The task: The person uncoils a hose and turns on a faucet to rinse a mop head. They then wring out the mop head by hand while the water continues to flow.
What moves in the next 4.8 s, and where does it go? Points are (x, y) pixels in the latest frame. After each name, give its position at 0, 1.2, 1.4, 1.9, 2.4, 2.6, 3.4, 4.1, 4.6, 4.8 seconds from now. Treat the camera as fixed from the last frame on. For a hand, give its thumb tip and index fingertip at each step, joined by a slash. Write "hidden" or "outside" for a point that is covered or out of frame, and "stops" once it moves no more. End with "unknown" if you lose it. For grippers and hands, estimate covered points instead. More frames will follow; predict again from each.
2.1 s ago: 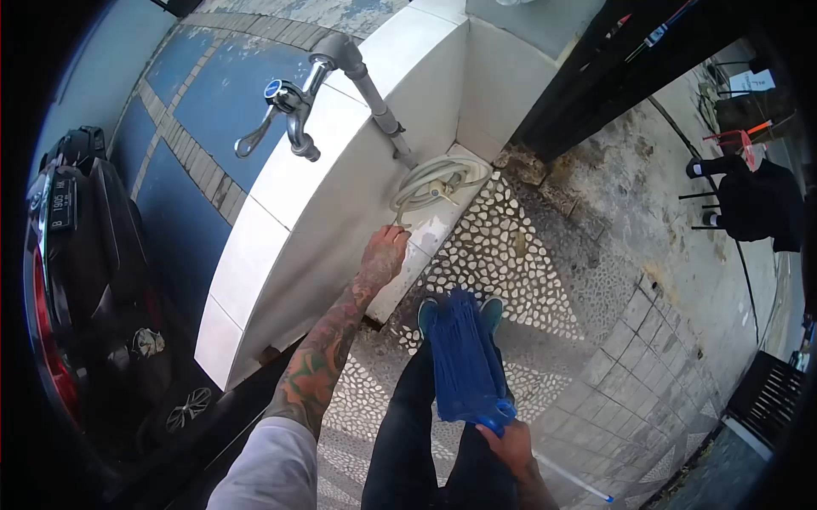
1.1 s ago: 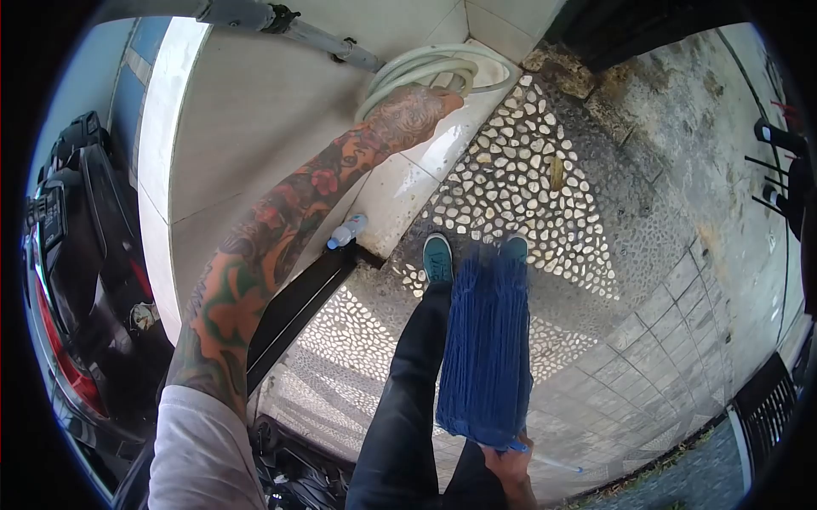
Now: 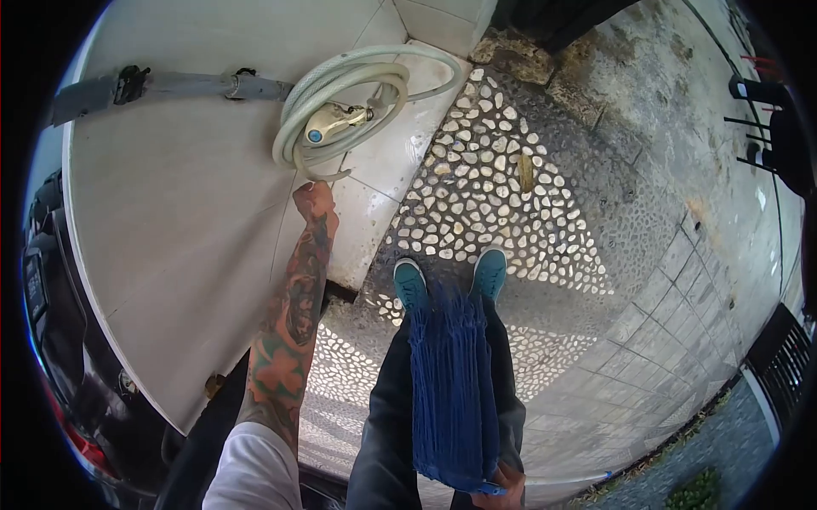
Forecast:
blue string mop: (454, 402) (454, 403) (456, 400) (447, 392) (446, 388) stops
coiled pale green hose: (345, 102) (337, 104) (329, 101) (328, 91) stops
left hand: (324, 184)/(311, 185) (330, 177)/(323, 181) (334, 157)/(330, 160) (355, 130)/(356, 123) (366, 128)/(365, 124) (368, 132)/(368, 127) (384, 135)/(379, 129) (379, 137)/(377, 132) (351, 136)/(351, 133) (364, 139)/(360, 135)
right hand: (468, 483)/(492, 465) (460, 482)/(486, 462) (460, 485)/(485, 464) (451, 478)/(478, 458) (450, 471)/(478, 450) stops

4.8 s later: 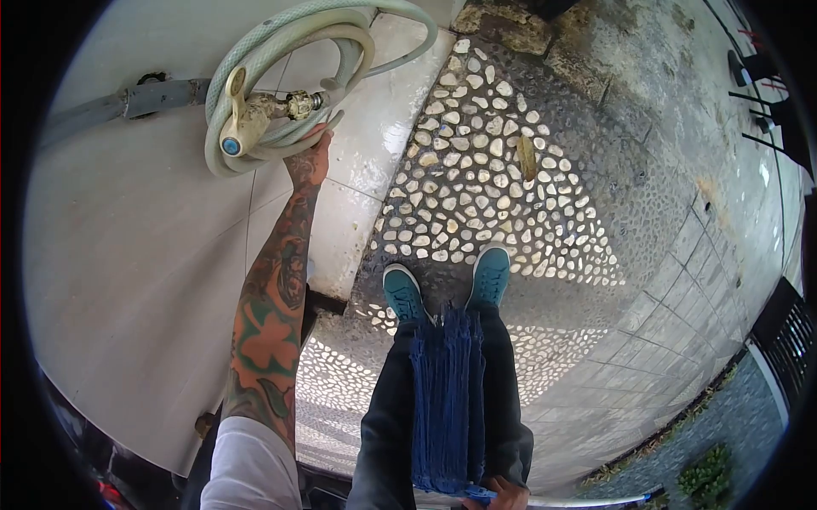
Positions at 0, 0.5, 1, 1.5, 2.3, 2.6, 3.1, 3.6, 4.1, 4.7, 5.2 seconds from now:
coiled pale green hose: (291, 84) (295, 87) (299, 85) (297, 83) (293, 85) (293, 88) (297, 97) (302, 98) stops
left hand: (330, 133)/(325, 129) (343, 157)/(341, 151) (338, 165)/(339, 159) (315, 169)/(309, 164) (287, 146)/(295, 139) (317, 155)/(313, 150) (326, 183)/(313, 179) (332, 191)/(318, 187) (313, 206)/(297, 201) (311, 220)/(299, 207) (313, 197)/(299, 194)

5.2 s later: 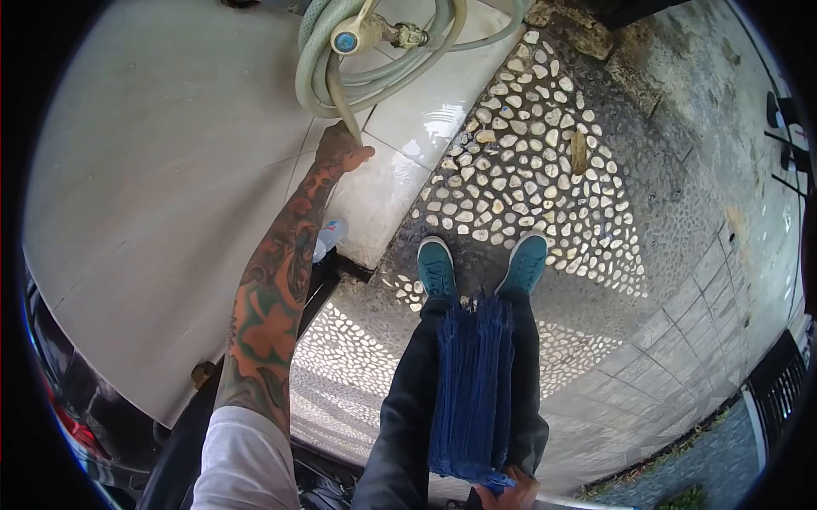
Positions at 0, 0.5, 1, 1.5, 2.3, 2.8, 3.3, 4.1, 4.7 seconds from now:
blue string mop: (472, 397) (473, 396) (476, 396) (406, 324) (395, 156) hidden hidden (377, 184) (362, 186)
coiled pale green hose: (379, 48) (380, 49) (380, 51) (387, 37) (385, 41) (385, 41) (385, 41) (385, 41) (365, 63)
left hand: (369, 150)/(355, 145) (376, 164)/(359, 150) (357, 171)/(349, 165) (334, 148)/(331, 147) (351, 281)/(348, 268) unknown
right hand: (475, 488)/(506, 468) (476, 486)/(502, 469) (480, 486)/(509, 467) (417, 391)/(435, 372) (411, 194)/(444, 201) unknown

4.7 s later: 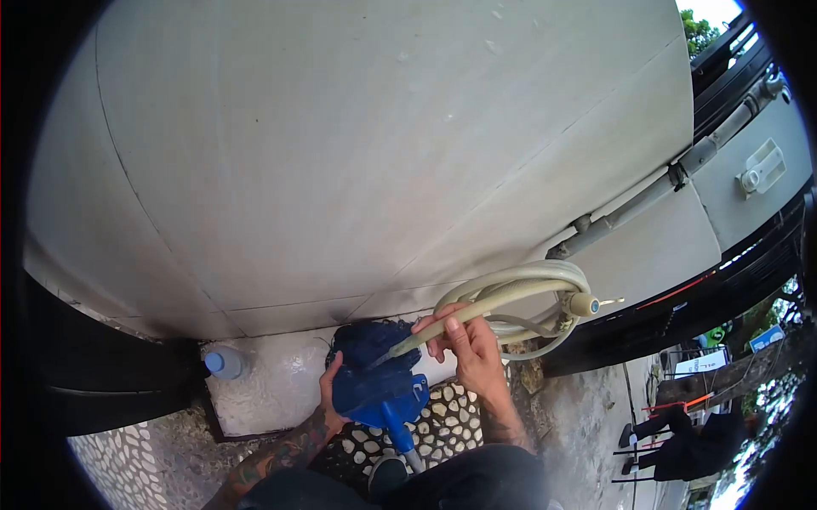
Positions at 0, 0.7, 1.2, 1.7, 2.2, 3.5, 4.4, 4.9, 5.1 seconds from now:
blue string mop: (377, 372) (365, 373) (339, 365) (381, 365) (360, 367) (360, 343) (380, 346) (361, 342) (361, 346)
coiled pale green hose: (511, 306) (510, 306) (524, 298) (527, 298) (529, 299) (508, 290) stops
left hand: (339, 350)/(381, 351) (349, 343)/(368, 349) (321, 316)/(335, 324) (390, 335)/(402, 337) (388, 382)/(378, 355) (367, 297)/(379, 310) (375, 317)/(383, 313) (357, 317)/(355, 315) (365, 317)/(363, 320)
right hand: (452, 320)/(437, 317) (433, 346)/(409, 363) (488, 299)/(497, 293) (459, 341)/(465, 332) (451, 343)/(450, 326) (387, 324)/(390, 292) (409, 309)/(401, 298) (383, 327)/(386, 318) (381, 329)/(400, 316)

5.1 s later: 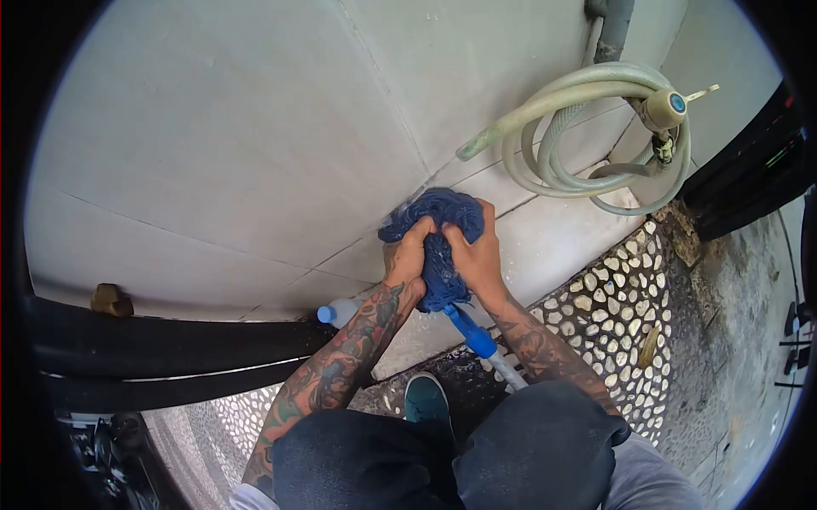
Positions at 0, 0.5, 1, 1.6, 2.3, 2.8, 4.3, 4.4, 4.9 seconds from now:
blue string mop: (439, 252) (472, 249) (484, 273) (474, 288) (523, 299) (492, 294) (426, 281) (436, 271) (410, 265)
coiled pale green hose: (587, 134) (587, 134) (602, 139) (612, 137) (591, 156) (574, 133) stops
left hand: (433, 221)/(437, 225) (414, 199)/(434, 217) (469, 165)/(464, 147) (542, 213)/(534, 202) (501, 218)/(508, 235) (454, 285)/(483, 294) (440, 265)/(455, 263) (440, 238)/(456, 238) (148, 308)/(167, 312)
right hand: (448, 227)/(471, 206) (513, 202)/(467, 215) (512, 225)/(484, 239) (496, 244)/(468, 250) (552, 234)/(517, 243) (521, 194)/(487, 203) (496, 234)/(458, 242) (498, 230)/(447, 248) (372, 250)/(383, 265)

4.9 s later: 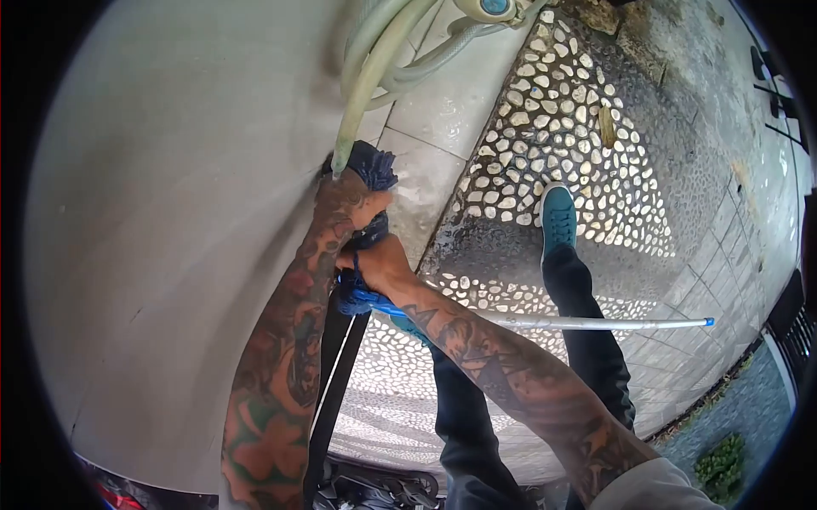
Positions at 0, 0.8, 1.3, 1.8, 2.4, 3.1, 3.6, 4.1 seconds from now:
blue string mop: (364, 229) (384, 215) (373, 218) (373, 210) (388, 207) (403, 229) (396, 218) (392, 255)
coiled pale green hose: (389, 48) (389, 48) (389, 48) (389, 48) (389, 48) (408, 43) stops
left hand: (282, 410)/(287, 397) (318, 184)/(348, 189) (331, 194)/(353, 184) (354, 170)/(367, 162) (318, 168)/(349, 157) (369, 163)/(372, 143) (331, 171)/(357, 140) (361, 216)/(381, 205)
right hand: (336, 257)/(350, 247) (378, 212)/(379, 208) (374, 175)/(374, 177) (371, 182)/(366, 172) (377, 211)/(385, 187) (360, 169)/(354, 175) (390, 202)/(382, 202) (387, 225)/(368, 229)

